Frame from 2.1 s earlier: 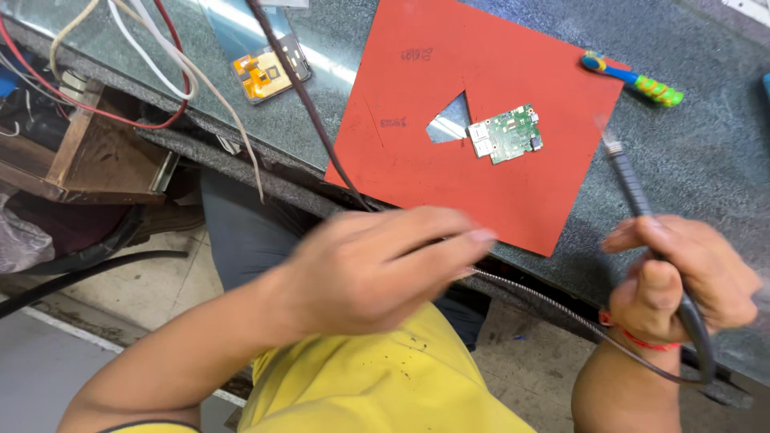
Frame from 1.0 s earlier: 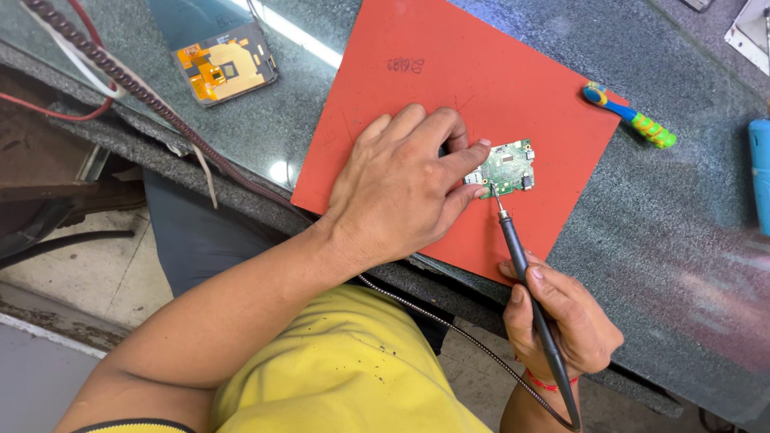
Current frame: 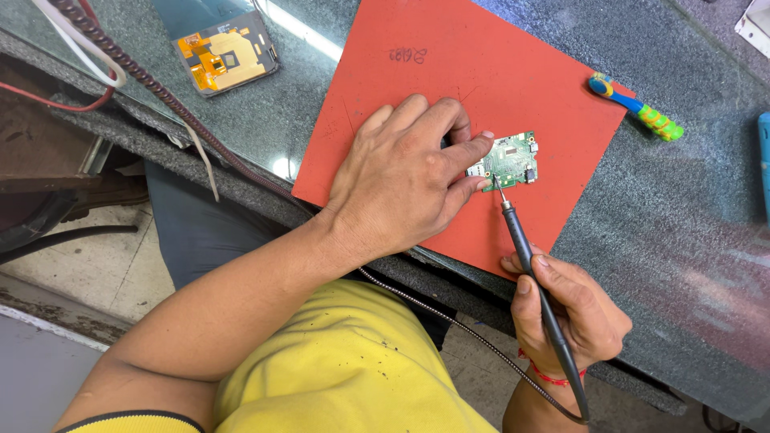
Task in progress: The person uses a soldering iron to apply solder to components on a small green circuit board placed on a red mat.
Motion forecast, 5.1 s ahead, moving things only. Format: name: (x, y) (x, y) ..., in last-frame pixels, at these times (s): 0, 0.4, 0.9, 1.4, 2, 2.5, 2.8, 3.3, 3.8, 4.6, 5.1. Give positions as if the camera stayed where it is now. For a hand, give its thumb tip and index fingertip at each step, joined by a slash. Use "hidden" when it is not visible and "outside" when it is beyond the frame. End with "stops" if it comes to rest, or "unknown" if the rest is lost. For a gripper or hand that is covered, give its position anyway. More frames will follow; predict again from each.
black soldering iron: (529, 267) (530, 270) (578, 256) (601, 269) (597, 271) (544, 263) (538, 267) stops
small green circuit board: (502, 162) (502, 163) (501, 174) (501, 179) (510, 168) (483, 154) (490, 168) stops
left hand: (478, 184)/(488, 144) (478, 183)/(488, 143) (475, 192)/(486, 155) (476, 191)/(473, 183) (484, 188)/(486, 156) (470, 189)/(471, 137) (464, 194)/(477, 155) (477, 201)/(486, 147) stops
right hand: (525, 269)/(537, 260) (526, 269)/(538, 259) (580, 272)/(593, 269) (614, 288)/(624, 284) (610, 289)/(624, 283) (544, 280)/(561, 256) (532, 268)/(547, 259) (537, 269)/(549, 267) stops

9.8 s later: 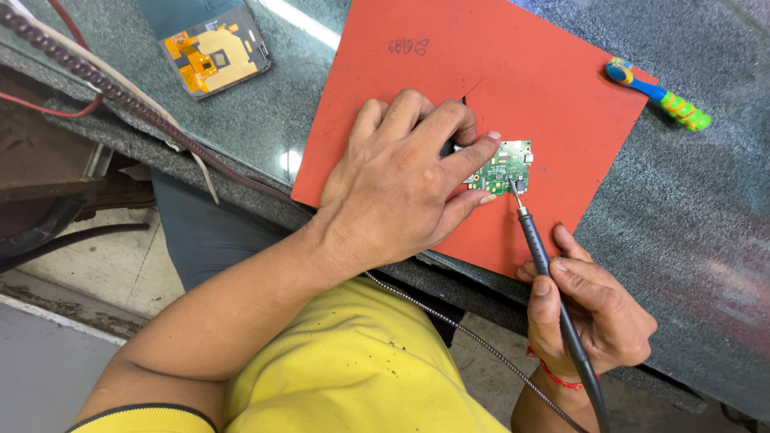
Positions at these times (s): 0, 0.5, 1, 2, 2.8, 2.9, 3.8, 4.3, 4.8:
black soldering iron: (547, 274) (546, 275) (547, 274) (561, 281) (587, 274) (571, 268) (567, 244) (541, 222) outside
small green circuit board: (498, 168) (497, 169) (497, 170) (501, 171) (502, 183) (504, 186) (495, 195) (487, 193) hidden
left hand: (480, 202)/(489, 145) (479, 204)/(489, 147) (480, 203)/(490, 147) (484, 207)/(494, 146) (495, 220)/(486, 164) (495, 224)/(483, 172) (481, 220)/(475, 170) (480, 220)/(469, 173) (474, 208)/(451, 179)
right hand: (551, 268)/(560, 267) (550, 269)/(558, 269) (550, 270)/(559, 267) (572, 281)/(589, 273) (595, 294)/(603, 271) (583, 285)/(590, 271) (576, 287)/(589, 266) (550, 242)/(560, 227) outside

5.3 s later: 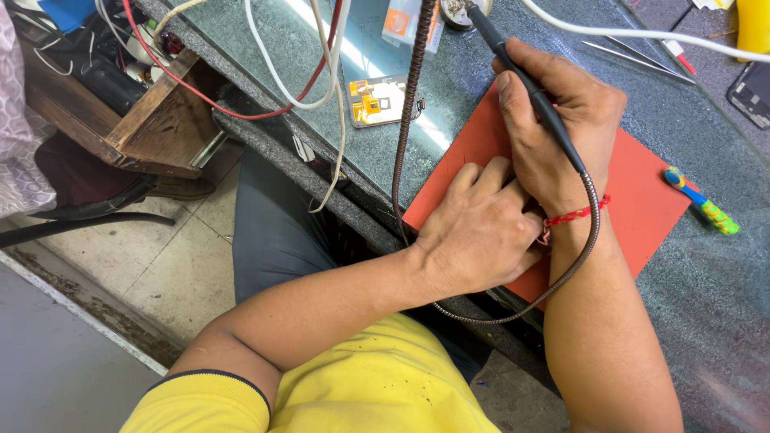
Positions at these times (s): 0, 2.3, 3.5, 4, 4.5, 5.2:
black soldering iron: (523, 82) (538, 86) (535, 84) (576, 83) (625, 316) (586, 334)
small green circuit board: hidden (542, 227) (542, 227) (542, 227) (542, 227) (529, 236)
left hand: (533, 245)/(520, 226) (465, 43)/(433, 21) (463, 41)/(433, 33) unknown
right hand: (505, 75)/(510, 46) (531, 80)/(524, 71) (527, 74)/(520, 67) (567, 76)/(557, 65) (631, 345)/(643, 320) (596, 341)/(598, 338)

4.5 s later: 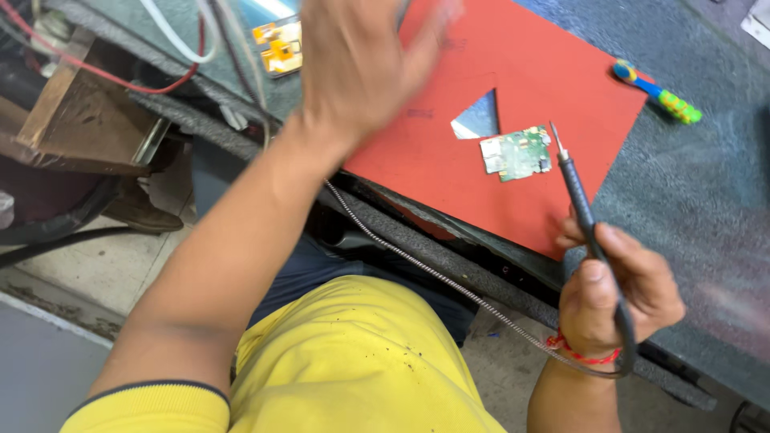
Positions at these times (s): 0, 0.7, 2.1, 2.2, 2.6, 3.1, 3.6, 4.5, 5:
black soldering iron: (590, 226) (557, 254) (557, 246) (558, 247) (558, 246) (556, 247) (555, 247) (564, 250) (587, 257)
small green circuit board: (516, 154) (498, 166) (498, 171) (498, 170) (498, 172) (498, 173) (498, 172) (498, 174) (506, 168)
right hand: (597, 254)/(609, 227) (568, 259)/(571, 256) (568, 252)/(571, 250) (568, 252)/(572, 251) (569, 251)/(571, 252) (566, 253)/(568, 254) (566, 252)/(568, 253) (578, 258)/(580, 254) (597, 274)/(608, 266)

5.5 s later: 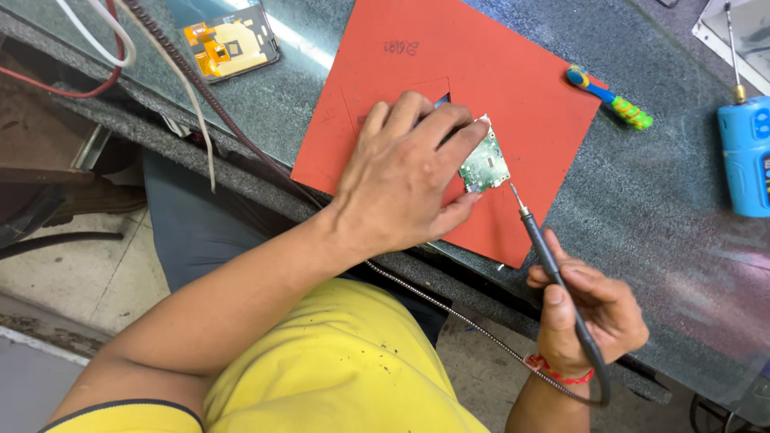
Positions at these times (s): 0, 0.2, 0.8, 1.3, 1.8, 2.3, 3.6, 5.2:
black soldering iron: (555, 272) (536, 266) (523, 263) (526, 261) (530, 260) (531, 260) (546, 255) (408, 22)
right hand: (560, 284)/(565, 278) (543, 272)/(548, 268) (532, 264)/(537, 265) (535, 262)/(539, 261) (541, 262)/(544, 260) (543, 263)/(545, 259) (561, 269)/(565, 263) (392, 17)/outside

